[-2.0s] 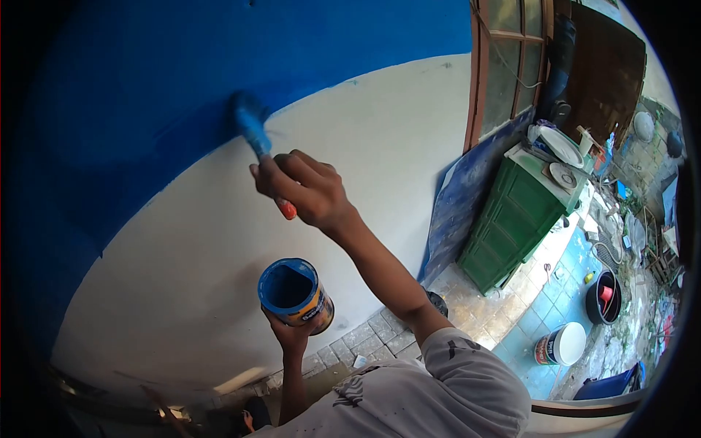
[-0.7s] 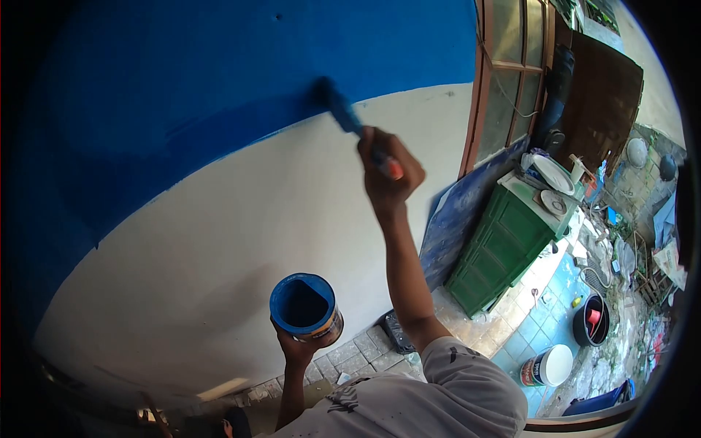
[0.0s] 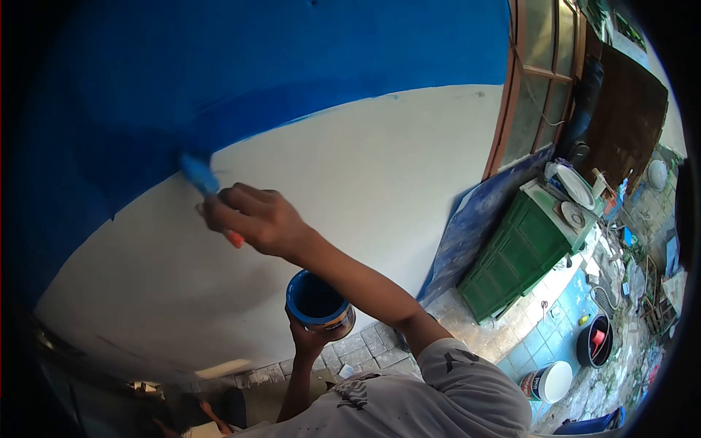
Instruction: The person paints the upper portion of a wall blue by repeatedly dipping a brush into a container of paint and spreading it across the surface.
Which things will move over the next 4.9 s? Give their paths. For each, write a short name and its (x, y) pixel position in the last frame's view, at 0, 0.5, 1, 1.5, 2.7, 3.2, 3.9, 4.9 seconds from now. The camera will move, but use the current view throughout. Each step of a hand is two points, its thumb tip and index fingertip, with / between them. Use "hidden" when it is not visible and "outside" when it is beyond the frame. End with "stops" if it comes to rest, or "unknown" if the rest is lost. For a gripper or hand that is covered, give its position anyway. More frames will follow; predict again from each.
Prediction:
blue paintbrush with orange handle tip: (208, 191) (255, 150) (190, 185) (174, 199) (336, 129) (354, 125) (442, 100) (392, 108)
open can of blue paint: (320, 304) (289, 317) (251, 330) (229, 340) (243, 324) (318, 295) (342, 278) (337, 288)
left hand: (344, 328)/(302, 296) (315, 342)/(272, 310) (277, 357)/(237, 323) (250, 367)/(216, 331) (258, 348)/(226, 317) (336, 322)/(302, 288) (364, 303)/(328, 274) (361, 314)/(319, 286)
right hand: (213, 215)/(213, 205) (271, 158)/(276, 161) (200, 196)/(208, 197) (185, 212)/(182, 211) (343, 139)/(345, 135) (359, 137)/(365, 136) (467, 107)/(462, 110) (404, 114)/(404, 117)

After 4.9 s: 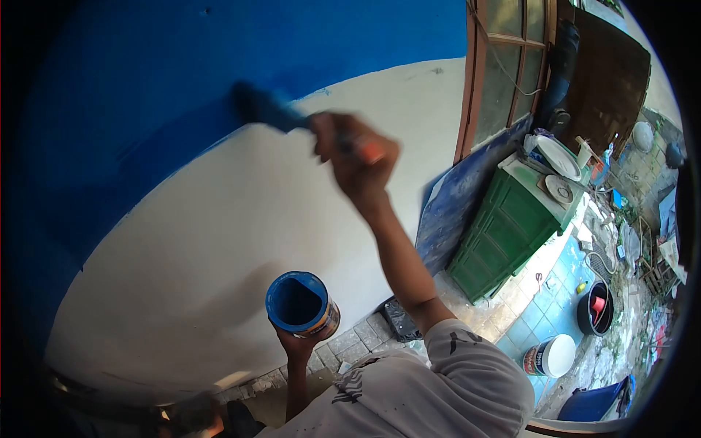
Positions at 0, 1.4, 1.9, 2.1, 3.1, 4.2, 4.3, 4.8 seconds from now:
blue paintbrush with orange handle tip: (298, 119) (424, 66) (365, 91) (436, 70) (426, 77) (424, 72) (394, 83) (446, 71)
open can of blue paint: (301, 306) (314, 315) (323, 312) (316, 316) (311, 310) (320, 306) stops
left hand: (328, 330)/(283, 305) (341, 338)/(293, 313) (352, 338)/(305, 308) (345, 341)/(298, 315) (338, 334)/(291, 308) (346, 331)/(302, 303) stops
right hand: (313, 124)/(316, 126) (449, 66)/(442, 68) (378, 96)/(379, 97) (432, 77)/(434, 77) (444, 78)/(439, 80) (468, 73)/(456, 75) (434, 78)/(423, 77) (463, 78)/(463, 72)

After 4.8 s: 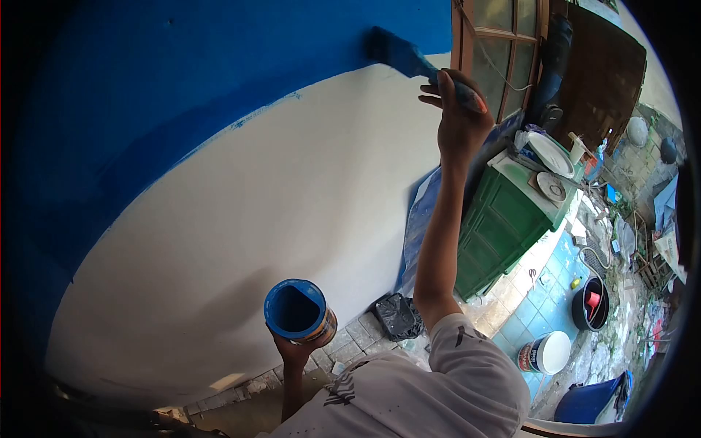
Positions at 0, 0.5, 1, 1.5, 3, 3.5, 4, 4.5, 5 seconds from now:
blue paintbrush with orange handle tip: (423, 68) (333, 86) (352, 80) (339, 99) (387, 83) (318, 106) (340, 105) (248, 145) (227, 152)
open can of blue paint: (299, 312) (299, 310) (297, 309) (300, 294) (302, 294) (301, 296) (276, 316) (273, 324) (269, 327)
left hand: (325, 338)/(281, 311) (326, 335)/(281, 309) (324, 333)/(280, 308) (327, 325)/(280, 292) (327, 323)/(285, 293) (328, 326)/(283, 294) (306, 343)/(260, 315) (300, 354)/(257, 319) (295, 358)/(251, 321)
right hand: (441, 75)/(442, 69) (361, 87)/(357, 79) (375, 81)/(375, 75) (374, 99)/(370, 94) (401, 92)/(405, 86) (335, 118)/(341, 108) (353, 117)/(359, 110) (263, 167)/(270, 159) (241, 178)/(245, 167)

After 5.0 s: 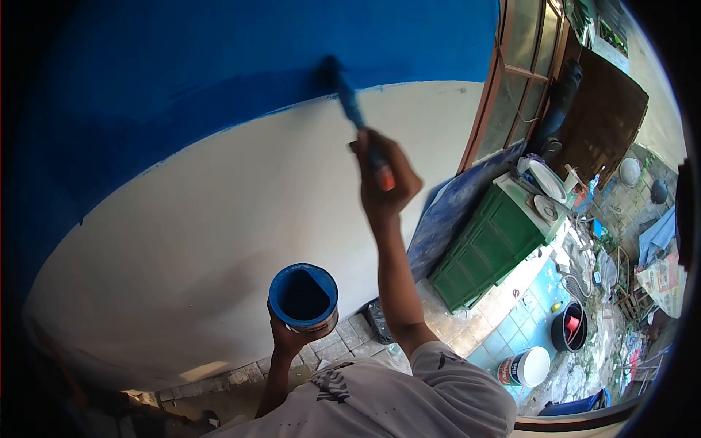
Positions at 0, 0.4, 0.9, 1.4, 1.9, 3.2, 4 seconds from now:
blue paintbrush with orange handle tip: (354, 113) (251, 148) (161, 146) (164, 135) (195, 132) (73, 227) (221, 126)
open can of blue paint: (303, 299) (288, 305) (243, 327) (216, 341) (204, 345) (211, 346) (207, 349)
left hand: (327, 331)/(285, 293) (312, 336)/(268, 299) (273, 354)/(228, 323) (242, 367)/(202, 336) (228, 372)/(192, 337) (233, 372)/(197, 339) (233, 377)/(193, 344)
right hand: (361, 137)/(367, 129) (267, 166)/(271, 155) (173, 142)/(180, 134) (172, 136)/(184, 128) (203, 139)/(212, 130) (86, 245)/(81, 237) (230, 130)/(235, 126)

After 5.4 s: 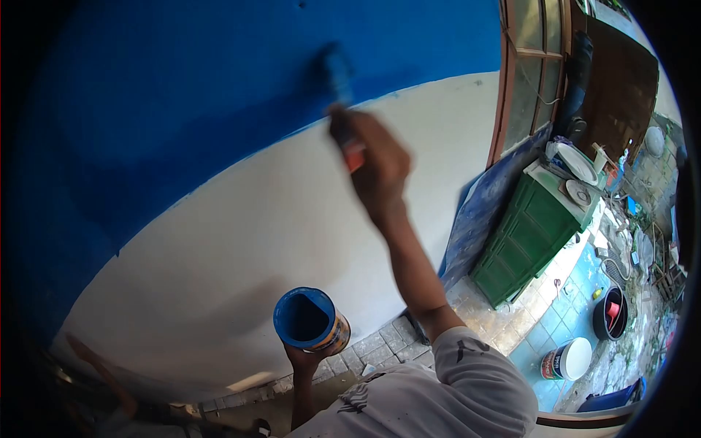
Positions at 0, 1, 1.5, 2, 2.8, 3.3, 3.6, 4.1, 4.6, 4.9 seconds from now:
blue paintbrush with orange handle tip: (343, 99) (352, 107) (480, 90) (477, 133) (412, 275) (390, 289) (386, 290) (405, 262) (416, 253) (418, 252)
open can of blue paint: (310, 321) (339, 297) (347, 297) (355, 286) (369, 296) (377, 286) (376, 286) (372, 279) stops
left hand: (335, 347)/(296, 319) (363, 326)/(326, 294) (367, 325)/(334, 294) (375, 312)/(339, 282) (338, 301)/(336, 281) (380, 300)/(352, 274) (376, 298)/(350, 275) (386, 306)/(340, 268) (392, 306)/(341, 271) (392, 304)/(341, 269)
right hand: (331, 131)/(335, 110) (369, 106)/(363, 101) (489, 97)/(488, 95) (502, 138)/(497, 135) (427, 276)/(424, 268) (405, 305)/(389, 297) (405, 303)/(390, 297) (417, 262)/(414, 256) (440, 231)/(432, 240) (442, 232)/(434, 240)

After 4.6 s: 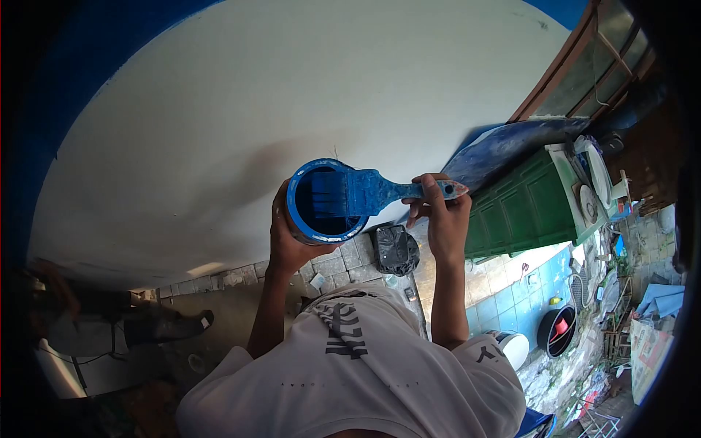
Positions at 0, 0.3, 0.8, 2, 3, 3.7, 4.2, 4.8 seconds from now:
blue paintbrush with orange handle tip: (386, 192) (390, 191) (395, 191) (391, 206) (398, 196) (395, 200) (392, 195) (389, 185)
right hand: (428, 175)/(413, 181) (431, 177)/(417, 182) (427, 181)/(419, 183) (403, 209)/(407, 200) (425, 186)/(422, 185) (417, 195)/(417, 192) (420, 188)/(416, 185) (435, 178)/(415, 177)

